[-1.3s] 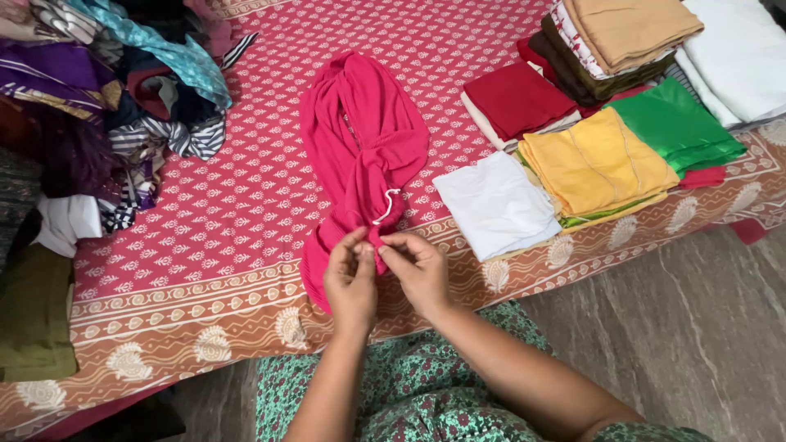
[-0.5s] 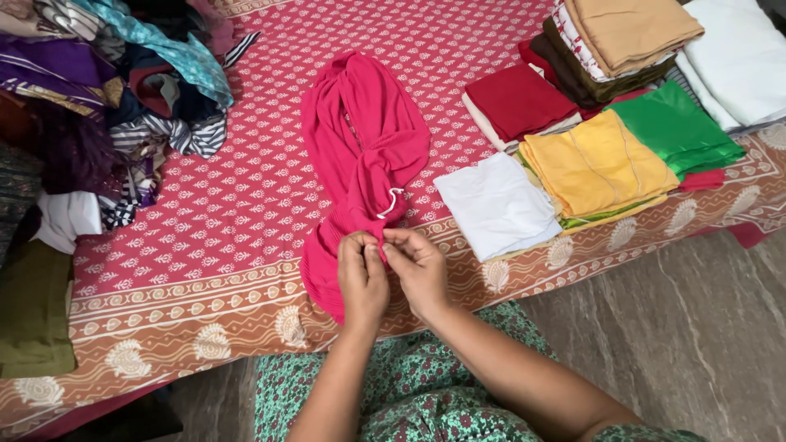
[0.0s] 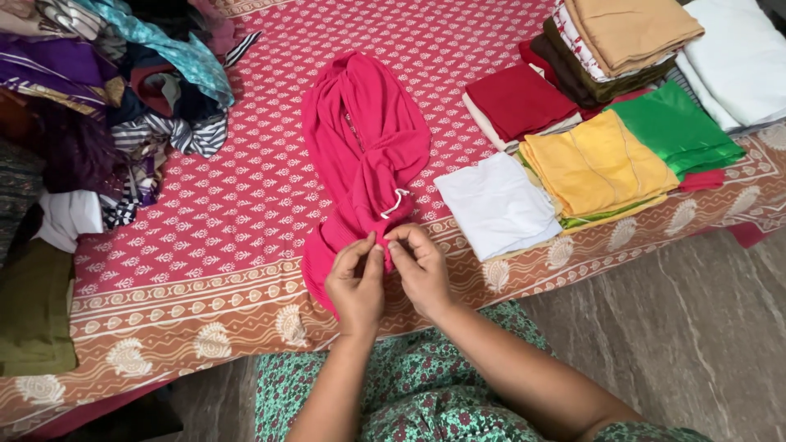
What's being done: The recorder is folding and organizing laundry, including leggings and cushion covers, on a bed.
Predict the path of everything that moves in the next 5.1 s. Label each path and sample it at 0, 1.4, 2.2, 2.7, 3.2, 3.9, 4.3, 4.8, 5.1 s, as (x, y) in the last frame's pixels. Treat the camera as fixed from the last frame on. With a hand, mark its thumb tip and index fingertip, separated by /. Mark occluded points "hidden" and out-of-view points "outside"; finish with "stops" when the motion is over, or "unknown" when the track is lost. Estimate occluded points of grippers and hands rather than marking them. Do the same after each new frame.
left hand: (377, 249)/(372, 240) (370, 250)/(371, 246) (360, 246)/(370, 244) (350, 238)/(369, 245) (354, 249)/(354, 250) (370, 248)/(367, 240) (384, 249)/(380, 244) (368, 248)/(365, 251) (384, 257)/(379, 257)
right hand: (392, 246)/(387, 241) (386, 249)/(385, 236) (380, 244)/(387, 232) (376, 251)/(378, 247) (395, 239)/(376, 235) (384, 249)/(380, 233) (397, 243)/(393, 238) (387, 255)/(386, 250) (397, 248)/(394, 244)

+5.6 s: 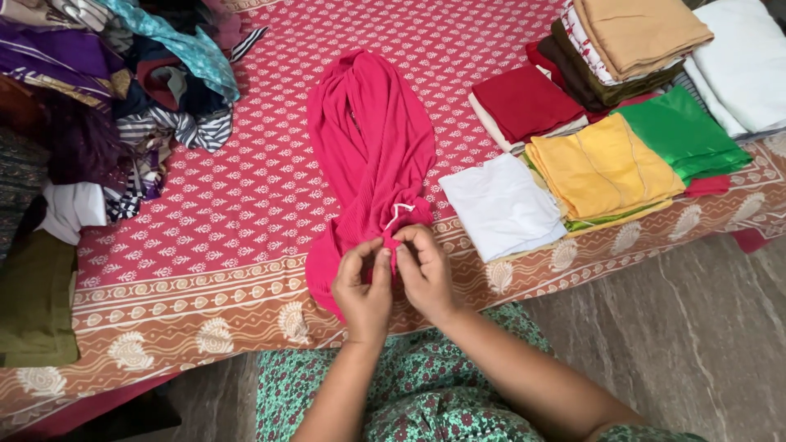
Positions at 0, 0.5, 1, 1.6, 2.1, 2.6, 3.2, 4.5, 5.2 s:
right hand: (398, 248)/(395, 242) (386, 262)/(388, 250) (400, 256)/(398, 251) (401, 251)/(397, 244) (400, 249)/(398, 242) (396, 247)/(394, 247) (402, 243)/(398, 241) stops

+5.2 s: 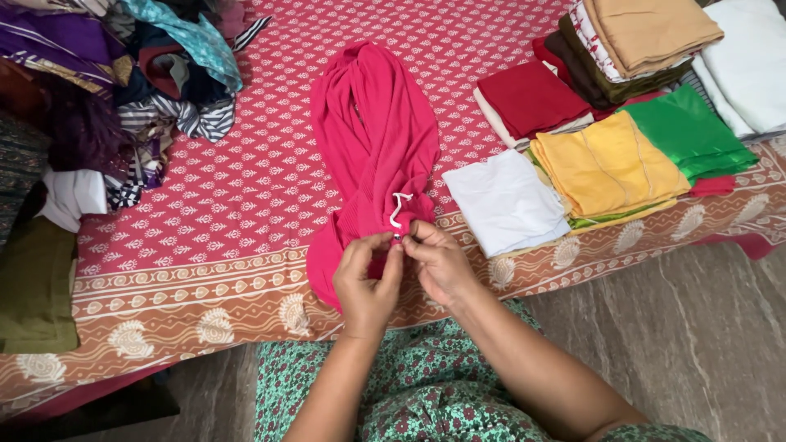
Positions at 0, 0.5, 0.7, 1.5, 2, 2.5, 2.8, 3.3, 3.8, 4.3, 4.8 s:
left hand: (395, 247)/(387, 236) (388, 246)/(386, 241) (393, 247)/(390, 239) (385, 245)/(380, 239) (382, 249)/(377, 237) (363, 243)/(361, 237) (364, 243)/(365, 230) (366, 231)/(367, 216) (375, 242)/(363, 216) (372, 242)/(361, 221) (372, 233)/(367, 221)
right hand: (406, 238)/(399, 229) (403, 246)/(398, 243) (401, 238)/(394, 244) (404, 229)/(398, 221) (394, 237)/(389, 238) (385, 237)/(389, 241) (381, 237)/(379, 240) (382, 225)/(394, 223) (382, 240)/(386, 230) (383, 242)/(378, 238) (386, 235)/(392, 224)

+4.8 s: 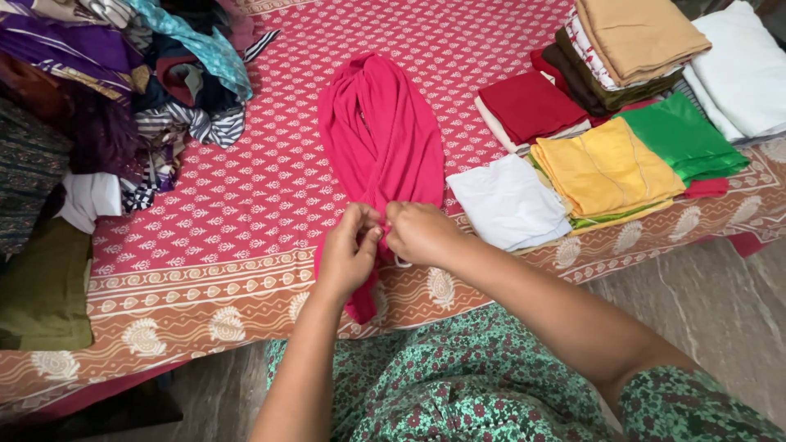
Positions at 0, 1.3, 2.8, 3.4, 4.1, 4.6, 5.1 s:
left hand: (379, 229)/(374, 217) (393, 222)/(382, 227) (388, 222)/(392, 226) (395, 226)/(393, 224) (379, 217)/(389, 211) (340, 211)/(347, 214) (348, 213)/(352, 210)
right hand: (391, 232)/(397, 222) (399, 205)/(399, 209) (430, 210)/(431, 213) (407, 205)/(403, 201) (406, 208)/(398, 204) (419, 198)/(412, 204) (397, 216)/(390, 201)

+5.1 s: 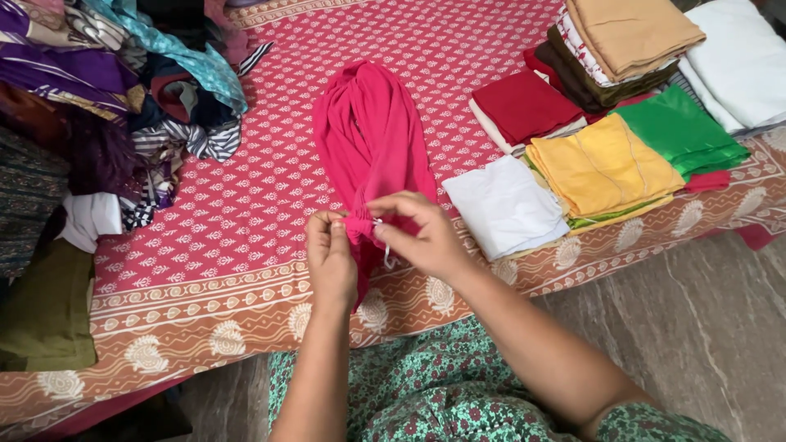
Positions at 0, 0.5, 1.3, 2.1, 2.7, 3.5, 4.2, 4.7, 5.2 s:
pink leggings with white drawstring: (375, 178) (377, 176) (374, 179) (374, 178) (368, 188) (364, 166) (359, 183) (370, 177) (361, 194)
left hand: (338, 221)/(342, 218) (344, 228)/(345, 230) (341, 246)/(333, 232) (355, 206)/(362, 210) (312, 192)/(318, 194) (346, 198)/(350, 201) (337, 258)/(331, 228) (304, 226)/(306, 206) (257, 297)/(243, 275)
right hand: (384, 223)/(377, 208) (383, 232)/(382, 225) (412, 200)/(409, 201) (382, 246)/(375, 233) (415, 188)/(414, 190) (357, 205)/(340, 179) (377, 167)/(368, 178) (359, 232)/(375, 220) (401, 197)/(401, 184)

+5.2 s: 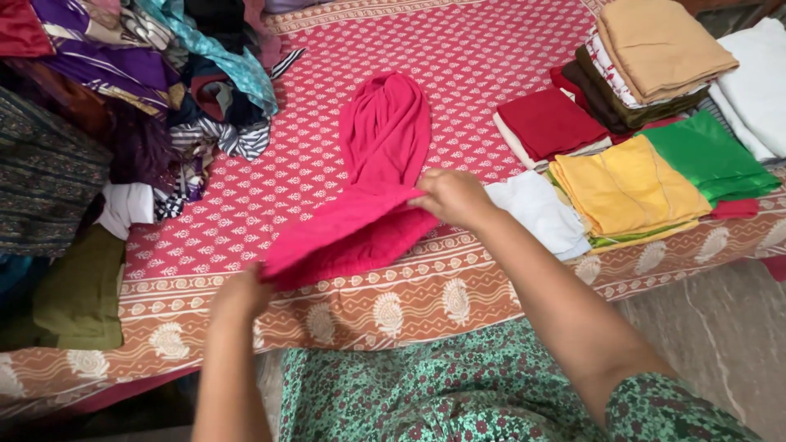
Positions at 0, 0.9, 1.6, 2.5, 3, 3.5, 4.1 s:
pink leggings with white drawstring: (379, 193) (364, 188) (371, 173) (370, 184) (375, 181) (376, 189) (380, 183)
left hand: (272, 286)/(259, 264) (410, 223)/(406, 209) (381, 199)/(378, 182) (380, 237)/(376, 224) (374, 233)/(365, 205) (266, 258)/(266, 250) (355, 243)/(339, 201)
right hand: (418, 198)/(419, 185) (402, 150)/(386, 154) (390, 217)/(383, 211) (426, 164)/(428, 173) (386, 232)/(377, 214) (423, 207)/(423, 206) (404, 222)/(403, 222)

